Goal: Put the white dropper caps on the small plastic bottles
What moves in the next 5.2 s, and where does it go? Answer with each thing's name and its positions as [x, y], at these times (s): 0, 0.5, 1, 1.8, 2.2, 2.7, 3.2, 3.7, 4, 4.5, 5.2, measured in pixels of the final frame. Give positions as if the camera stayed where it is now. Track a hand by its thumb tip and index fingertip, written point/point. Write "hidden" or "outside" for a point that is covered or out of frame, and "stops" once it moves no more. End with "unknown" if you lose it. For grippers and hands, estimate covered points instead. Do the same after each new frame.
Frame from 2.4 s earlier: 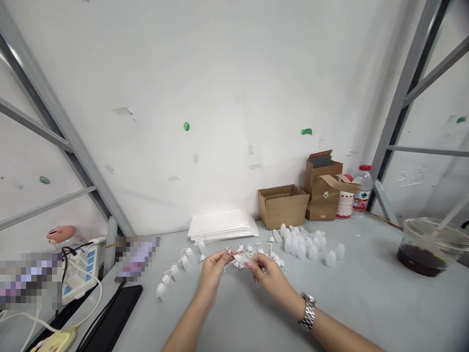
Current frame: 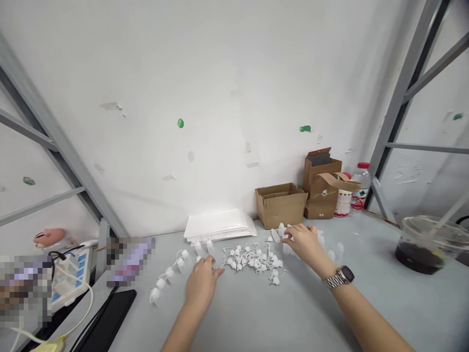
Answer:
small translucent plastic bottle: [288, 238] [285, 241] [248, 277] [239, 271] [239, 270] [239, 275] [241, 269] [244, 268] [239, 266] [242, 266] [244, 265]
white dropper cap: hidden [219, 259] [224, 255] [234, 261] [231, 257] [232, 261] [233, 258] stops
left hand: [218, 267]/[216, 265] [216, 262]/[219, 259] [228, 256]/[227, 252] [236, 258]/[242, 260] [236, 257]/[239, 257] [235, 259]/[243, 259] [235, 256]/[244, 254] [236, 257]/[246, 259] [234, 255]/[239, 253] [237, 259]/[246, 258] [236, 258]/[243, 252]
right hand: [284, 233]/[286, 238] [273, 237]/[275, 241] [248, 279]/[243, 272] [237, 278]/[235, 275] [236, 278]/[237, 275] [244, 276]/[239, 289] [239, 272]/[239, 277] [249, 263]/[241, 277] [242, 269]/[238, 278] [242, 269]/[244, 284] [242, 265]/[240, 275]

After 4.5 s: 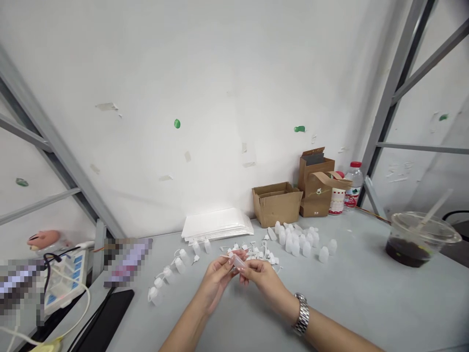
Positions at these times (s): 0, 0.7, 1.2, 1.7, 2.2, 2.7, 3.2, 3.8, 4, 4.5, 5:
small white dropper tip: [196, 259] [196, 259] [196, 259] [196, 259] [196, 259] hidden hidden hidden hidden [209, 255] [225, 254]
left hand: [233, 256]/[242, 255] [233, 256]/[240, 250] [229, 250]/[239, 247] [234, 254]/[245, 250] [233, 253]/[240, 253] [210, 263]/[204, 260] [206, 264]/[204, 263] [207, 261]/[206, 258] [207, 262]/[208, 262] [212, 255]/[213, 251] [229, 256]/[227, 251]
right hand: [239, 266]/[241, 280] [239, 262]/[237, 272] [243, 262]/[234, 275] [244, 260]/[236, 275] [240, 263]/[236, 275] [245, 255]/[241, 271] [245, 256]/[240, 272] [244, 257]/[239, 272] [244, 258]/[240, 273] [241, 261]/[240, 267] [239, 265]/[241, 266]

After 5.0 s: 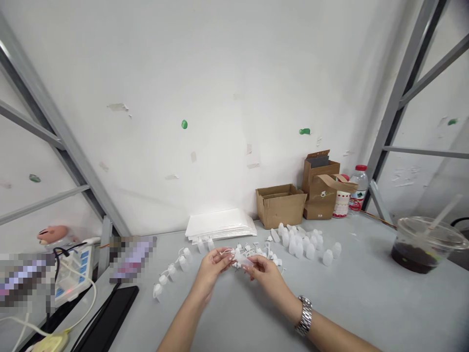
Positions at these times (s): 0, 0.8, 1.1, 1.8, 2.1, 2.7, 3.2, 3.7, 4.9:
left hand: [234, 255]/[231, 251] [234, 256]/[236, 251] [233, 253]/[232, 247] [237, 257]/[236, 263] [224, 244]/[232, 249] [236, 254]/[237, 249] [233, 252]/[231, 243] [235, 255]/[231, 244] [223, 249]/[225, 237]
right hand: [243, 265]/[244, 266] [245, 262]/[244, 277] [242, 267]/[245, 265] [247, 259]/[248, 264] [252, 253]/[250, 266] [247, 260]/[245, 273] [246, 261]/[247, 274] [243, 265]/[244, 273] [246, 268]/[247, 270]

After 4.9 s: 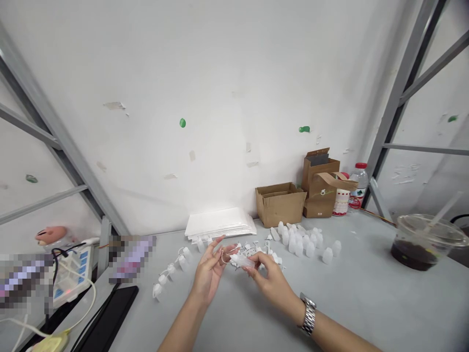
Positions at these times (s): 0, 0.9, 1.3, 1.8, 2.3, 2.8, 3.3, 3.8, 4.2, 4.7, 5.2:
small translucent plastic bottle: [245, 261] [245, 262] [247, 263] [245, 266] [242, 264] [241, 240] [217, 242] stops
white dropper cap: [234, 258] [235, 258] [236, 259] [236, 260] [234, 257] [242, 235] [217, 237] stops
small translucent plastic bottle: hidden hidden hidden hidden hidden hidden hidden [276, 232] [284, 232] [273, 241] [248, 273]
left hand: [223, 248]/[225, 237] [225, 249]/[227, 239] [228, 250]/[228, 240] [230, 251]/[234, 242] [241, 258]/[242, 251] [203, 242]/[204, 237] [196, 243]/[195, 239] [207, 245]/[207, 241] [232, 256]/[231, 250] [241, 258]/[241, 254] [234, 251]/[233, 252]
right hand: [246, 267]/[247, 269] [245, 265]/[248, 270] [246, 266]/[249, 269] [245, 269]/[247, 274] [243, 267]/[240, 263] [237, 242]/[240, 244] [218, 248]/[222, 246] [276, 224]/[277, 227] [284, 231]/[289, 234] [262, 240]/[265, 243] [248, 278]/[245, 272]

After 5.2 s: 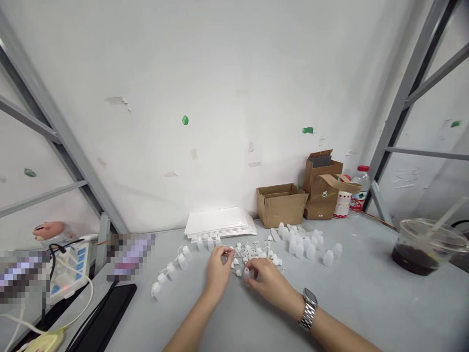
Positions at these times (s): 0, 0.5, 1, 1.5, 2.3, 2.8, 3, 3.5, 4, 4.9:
small translucent plastic bottle: [248, 274] [245, 263] [246, 262] [248, 263] [244, 264] stops
white dropper cap: [232, 254] [236, 255] [240, 254] [241, 254] [238, 255] [237, 255] [238, 255] [236, 253] [239, 255] [239, 256]
left hand: [234, 251]/[233, 252] [235, 252]/[233, 246] [238, 255]/[241, 250] [240, 256]/[241, 250] [237, 251]/[242, 250] [239, 253]/[245, 252] [239, 253]/[245, 250] [237, 252]/[244, 250] [241, 255]/[248, 253] [239, 253]/[251, 256]
right hand: [248, 278]/[245, 273] [243, 268]/[239, 262] [243, 268]/[242, 265] [243, 268]/[243, 268] [241, 268]/[241, 271] [240, 268]/[245, 272] [244, 269]/[246, 271] [243, 263]/[244, 275] [242, 265]/[245, 274] [248, 260]/[248, 275]

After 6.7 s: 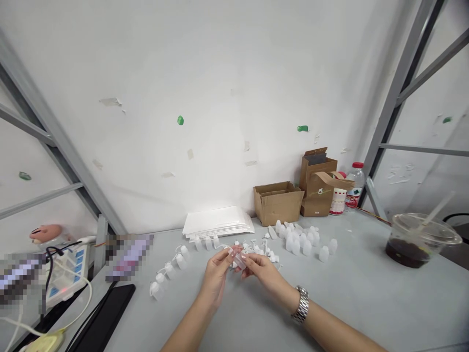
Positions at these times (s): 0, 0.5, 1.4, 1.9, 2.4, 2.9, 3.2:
small translucent plastic bottle: [239, 262] [238, 263] [238, 260] [238, 259] [239, 258] [246, 251] [249, 252]
white dropper cap: [232, 253] [232, 254] [232, 253] [231, 251] [232, 251] [241, 244] [246, 243]
left hand: [235, 250]/[238, 248] [232, 249]/[239, 249] [231, 249]/[237, 245] [235, 253]/[238, 243] [232, 249]/[241, 245] [233, 251]/[235, 247] [232, 265]/[231, 257]
right hand: [241, 258]/[236, 267] [236, 270]/[239, 276] [241, 259]/[238, 274] [245, 259]/[239, 272] [246, 256]/[236, 270] [248, 251]/[245, 256] [252, 246]/[250, 255]

